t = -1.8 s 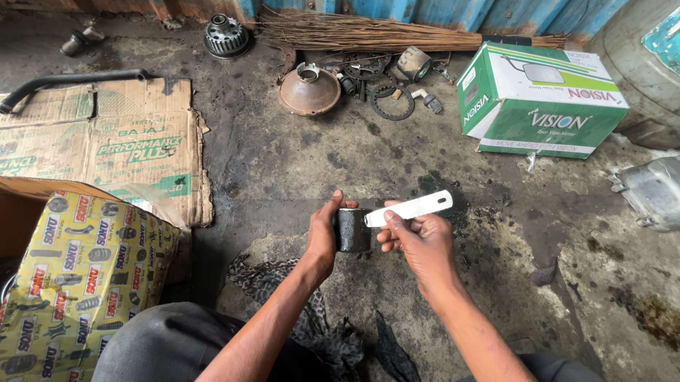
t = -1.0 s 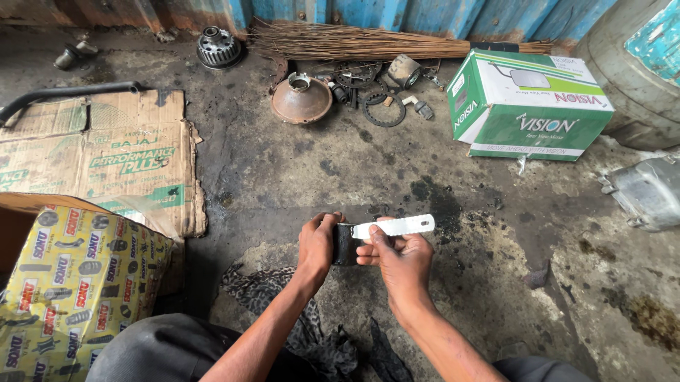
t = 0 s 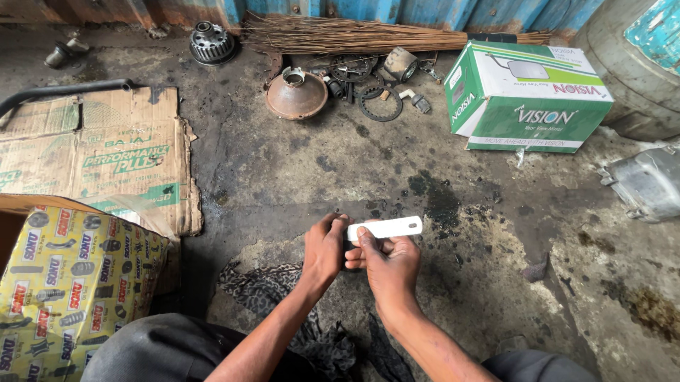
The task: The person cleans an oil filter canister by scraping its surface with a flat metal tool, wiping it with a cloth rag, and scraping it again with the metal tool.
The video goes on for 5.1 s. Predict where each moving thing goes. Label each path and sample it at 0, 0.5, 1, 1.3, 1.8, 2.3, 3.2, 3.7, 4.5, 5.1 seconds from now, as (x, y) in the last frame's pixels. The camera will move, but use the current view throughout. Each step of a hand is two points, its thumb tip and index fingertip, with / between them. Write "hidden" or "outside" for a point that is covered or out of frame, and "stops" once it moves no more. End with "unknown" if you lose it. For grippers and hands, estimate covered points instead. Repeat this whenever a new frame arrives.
flat serrated metal blade: (385, 228) (389, 215) (376, 218) (379, 216) (377, 212) (377, 208) (371, 218) (365, 216) (355, 231) (353, 230)
left hand: (340, 217)/(346, 220) (327, 203)/(343, 214) (337, 211)/(340, 219) (336, 212)/(344, 219) (331, 213)/(343, 223) (331, 215)/(345, 226) (331, 213)/(342, 226) (333, 213)/(342, 225) (334, 211)/(340, 219) (328, 209)/(338, 221)
right hand: (362, 232)/(363, 224) (371, 223)/(372, 216) (366, 229)/(365, 227) (367, 228)/(367, 229) (361, 236)/(363, 238) (368, 229)/(367, 231) (359, 238)/(359, 238) (355, 235)/(359, 237) (350, 243)/(354, 243) (346, 241)/(349, 239)

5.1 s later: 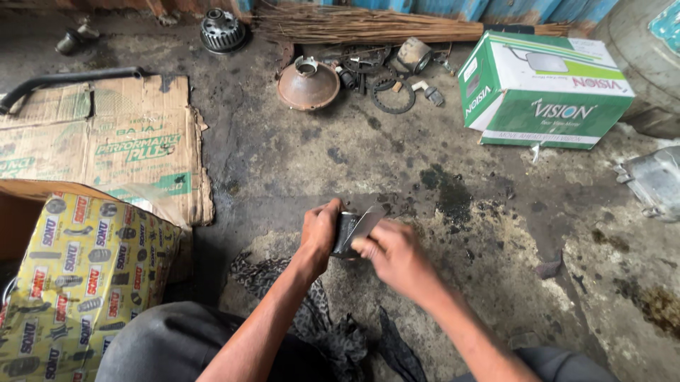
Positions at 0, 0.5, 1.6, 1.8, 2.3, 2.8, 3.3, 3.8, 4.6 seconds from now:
black oil filter canister: (347, 235) (350, 235) (349, 235) (350, 234) (355, 236) (361, 229) (357, 232) stops
flat serrated metal blade: (365, 224) (382, 201) (370, 222) (406, 202) (403, 216) (417, 204) (396, 197) (378, 214) (388, 217)
left hand: (340, 202)/(349, 215) (338, 205)/(347, 217) (337, 205)/(344, 217) (336, 203)/(346, 215) (344, 203)/(351, 214) (345, 194)/(338, 186) (357, 196)/(336, 185) (354, 197)/(354, 199) (357, 197)/(357, 200)
right hand: (358, 234)/(362, 232) (365, 225)/(371, 228) (363, 238)/(366, 240) (382, 219)/(380, 216) (379, 222)/(376, 225) (390, 214)/(387, 214) (375, 214)/(378, 216) (365, 229)/(372, 231) (372, 226)/(378, 233)

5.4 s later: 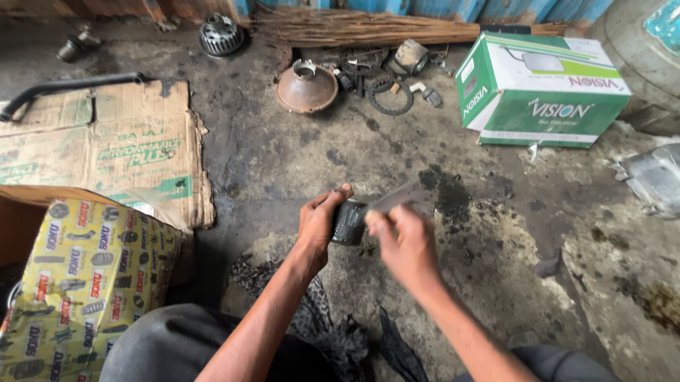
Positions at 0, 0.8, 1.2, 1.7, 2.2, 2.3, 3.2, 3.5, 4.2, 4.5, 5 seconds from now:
black oil filter canister: (350, 223) (345, 213) (346, 216) (347, 218) (343, 213) (344, 215) (338, 211) (344, 216) (345, 222) (353, 223) (354, 229)
flat serrated metal blade: (393, 198) (391, 195) (366, 218) (375, 221) (373, 218) (392, 204) (375, 208) (394, 198) (377, 210) (410, 190) (403, 191)
left hand: (344, 189)/(350, 195) (332, 181)/(343, 183) (336, 185)/(346, 191) (338, 184)/(349, 190) (330, 180)/(346, 187) (330, 182)/(342, 182) (323, 179)/(343, 186) (328, 184)/(340, 182) (342, 187)/(345, 190) (337, 179)/(354, 196) (353, 189)/(362, 197)
right hand: (370, 216)/(374, 224) (368, 216)/(367, 215) (360, 228)/(365, 229) (365, 227)/(369, 230) (359, 235)/(358, 229) (367, 228)/(367, 225) (358, 231)/(358, 228) (372, 218)/(372, 217) (363, 235)/(360, 232) (386, 207)/(382, 207) (383, 212)/(383, 211)

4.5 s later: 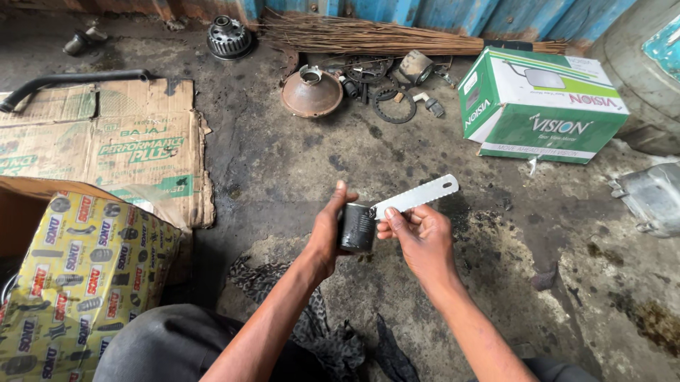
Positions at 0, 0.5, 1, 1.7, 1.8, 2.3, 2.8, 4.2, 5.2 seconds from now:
black oil filter canister: (357, 228) (358, 234) (356, 235) (359, 236) (356, 236) (356, 236) (355, 237) (361, 246) (355, 239)
flat serrated metal blade: (415, 197) (408, 198) (400, 203) (406, 195) (385, 217) (405, 199) (397, 207) (386, 207) (393, 210)
left hand: (344, 184)/(359, 201) (359, 195)/(367, 203) (358, 199)/(361, 209) (358, 199)/(367, 211) (357, 199)/(365, 210) (354, 199)/(362, 209) (354, 200)/(362, 212) (360, 214)/(363, 221) (355, 206)/(358, 214)
right hand: (391, 213)/(386, 214) (387, 218)/(388, 218) (380, 228)/(377, 228) (384, 219)/(382, 219) (377, 234)/(375, 230) (379, 227)/(379, 230) (379, 229)/(377, 231) (373, 228)/(377, 236) (378, 224)/(386, 235)

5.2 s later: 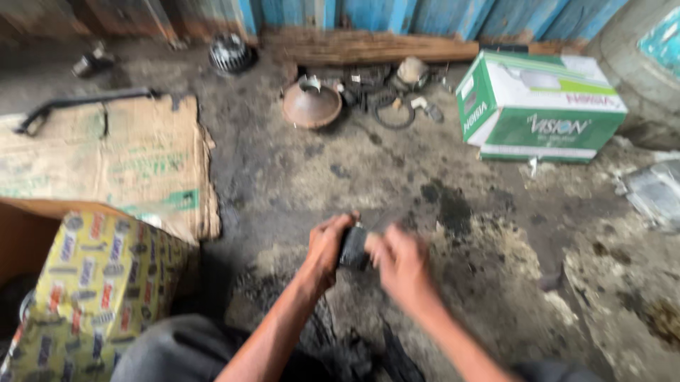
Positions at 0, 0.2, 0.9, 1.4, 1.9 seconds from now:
flat serrated metal blade: (391, 218) (386, 205) (370, 232) (388, 211) (377, 219)
left hand: (354, 215)/(358, 222) (347, 216)/(355, 219) (348, 213)/(358, 221) (344, 214)/(355, 219) (340, 208)/(348, 217)
right hand: (377, 232)/(385, 243) (374, 235)/(379, 239) (369, 240)/(368, 237) (375, 235)/(376, 241) (365, 246)/(363, 247)

